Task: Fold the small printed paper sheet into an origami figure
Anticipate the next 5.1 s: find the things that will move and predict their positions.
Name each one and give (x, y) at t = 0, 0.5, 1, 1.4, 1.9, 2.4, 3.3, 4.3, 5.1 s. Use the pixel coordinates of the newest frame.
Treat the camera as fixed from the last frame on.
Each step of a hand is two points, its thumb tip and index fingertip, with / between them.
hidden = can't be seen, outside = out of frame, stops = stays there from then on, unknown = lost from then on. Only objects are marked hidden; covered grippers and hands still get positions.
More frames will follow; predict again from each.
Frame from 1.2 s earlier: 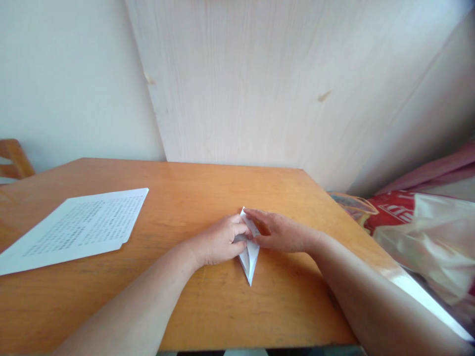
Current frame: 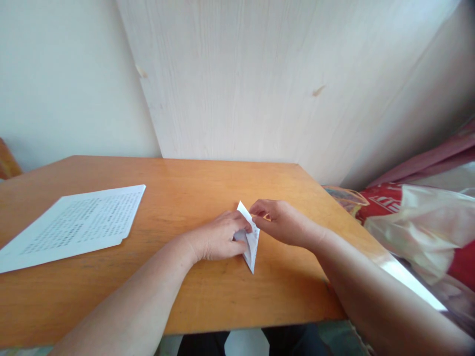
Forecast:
left hand: (241, 245)/(252, 237) (251, 245)/(256, 240) (254, 244)/(255, 238) (252, 246)/(255, 236) (254, 249)/(254, 236) (254, 250)/(254, 236) (255, 250)/(256, 237) (261, 241)/(263, 242) (263, 238)/(261, 240)
right hand: (256, 219)/(251, 219) (275, 246)/(276, 253) (263, 246)/(274, 255) (259, 250)/(270, 254) (260, 252)/(270, 255) (266, 256)/(272, 255) (262, 273)/(273, 261) (286, 255)/(274, 249) (272, 247)/(278, 256)

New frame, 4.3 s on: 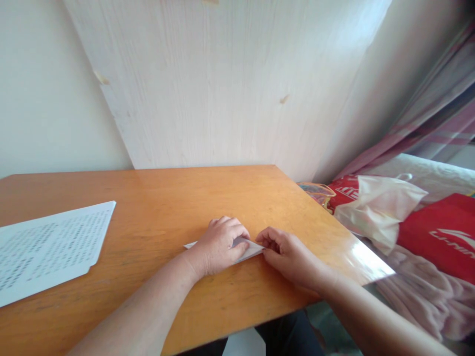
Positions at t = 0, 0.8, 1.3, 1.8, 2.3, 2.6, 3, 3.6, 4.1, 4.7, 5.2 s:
left hand: (246, 243)/(249, 244) (248, 240)/(246, 242) (244, 236)/(245, 238) (255, 237)/(252, 238) (256, 236)/(252, 239) (254, 236)/(253, 238) (253, 235)/(251, 239) (246, 234)/(248, 238) stops
right hand: (271, 253)/(259, 249) (258, 248)/(264, 255) (258, 243)/(261, 250) (260, 238)/(261, 244) (262, 233)/(263, 244) (262, 235)/(264, 247) (262, 234)/(264, 244) (263, 236)/(264, 244) (265, 236)/(268, 245) (275, 245)/(268, 246) (269, 242)/(266, 248)

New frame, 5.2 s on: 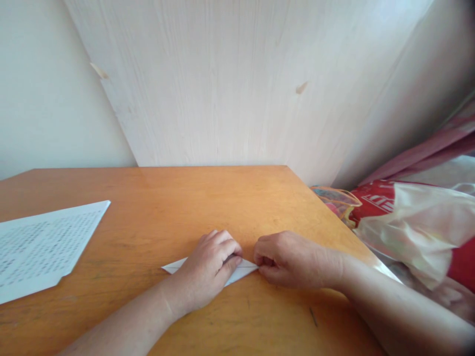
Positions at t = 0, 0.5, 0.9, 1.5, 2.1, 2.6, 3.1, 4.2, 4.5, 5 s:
left hand: (239, 257)/(238, 264) (239, 257)/(239, 263) (238, 257)/(240, 263) (246, 267)/(249, 271) (245, 269)/(251, 273) (245, 269)/(254, 272) (245, 271)/(257, 272) (240, 270)/(246, 265) (241, 271)/(244, 266) (243, 270)/(243, 270)

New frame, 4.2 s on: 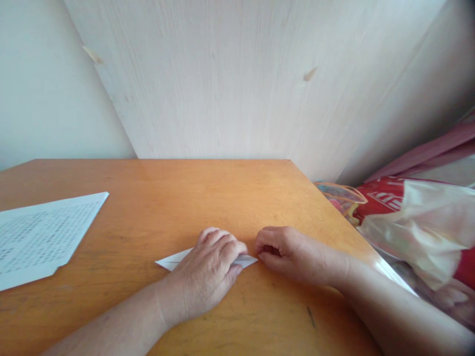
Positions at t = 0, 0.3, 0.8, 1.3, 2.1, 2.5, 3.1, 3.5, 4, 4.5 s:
left hand: (237, 265)/(244, 262) (238, 267)/(241, 262) (240, 266)/(241, 266) (240, 267)/(242, 266) (245, 265)/(246, 264) (242, 265)/(246, 265) (242, 265)/(247, 264) (242, 263)/(240, 261) (213, 239)/(216, 233) (215, 239)/(215, 223)
right hand: (267, 257)/(262, 263) (260, 262)/(253, 267) (257, 265)/(252, 268) (266, 255)/(266, 265) (267, 268)/(269, 273) (267, 269)/(271, 274) (271, 277)/(268, 280) (273, 284)/(258, 276) (273, 284)/(266, 284) (269, 291)/(263, 279)

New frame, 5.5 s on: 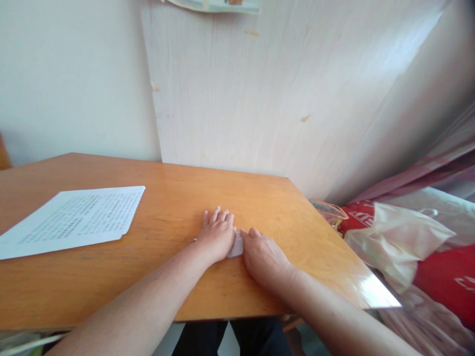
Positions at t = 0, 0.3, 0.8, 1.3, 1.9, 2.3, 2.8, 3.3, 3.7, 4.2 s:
right hand: (247, 244)/(241, 241) (248, 244)/(238, 233) (247, 245)/(238, 239) (256, 246)/(252, 246) (269, 249)/(262, 243) (260, 256)/(253, 244) (238, 272)/(238, 258) (251, 270)/(250, 257) (261, 264)/(260, 256) (267, 262)/(264, 254)

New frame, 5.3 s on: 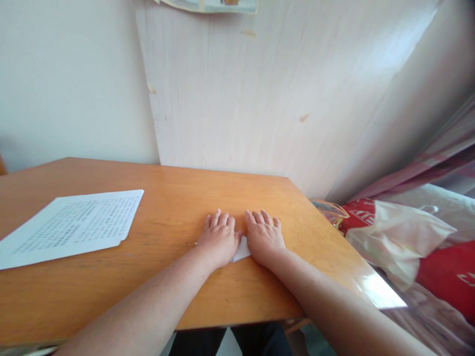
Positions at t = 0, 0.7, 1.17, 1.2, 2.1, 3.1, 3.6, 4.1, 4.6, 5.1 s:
small folded white origami paper: (239, 248) (241, 247) (237, 250) (237, 250) (231, 247) (228, 242) (225, 243) (230, 243) (232, 244) (237, 252)
left hand: (240, 232)/(234, 223) (241, 233)/(234, 223) (240, 235)/(239, 220) (239, 234)/(238, 221) (230, 227)/(228, 219) (202, 226)/(195, 209) (213, 243)/(217, 229) (222, 255)/(227, 241) (223, 255)/(226, 240) (226, 261)/(229, 247)
right hand: (250, 230)/(248, 213) (271, 220)/(268, 208) (231, 226)/(237, 212) (232, 226)/(237, 212) (238, 231)/(235, 217) (239, 231)/(235, 215) (239, 231)/(235, 215) (239, 231)/(237, 216) (252, 227)/(253, 214) (257, 265)/(251, 242)

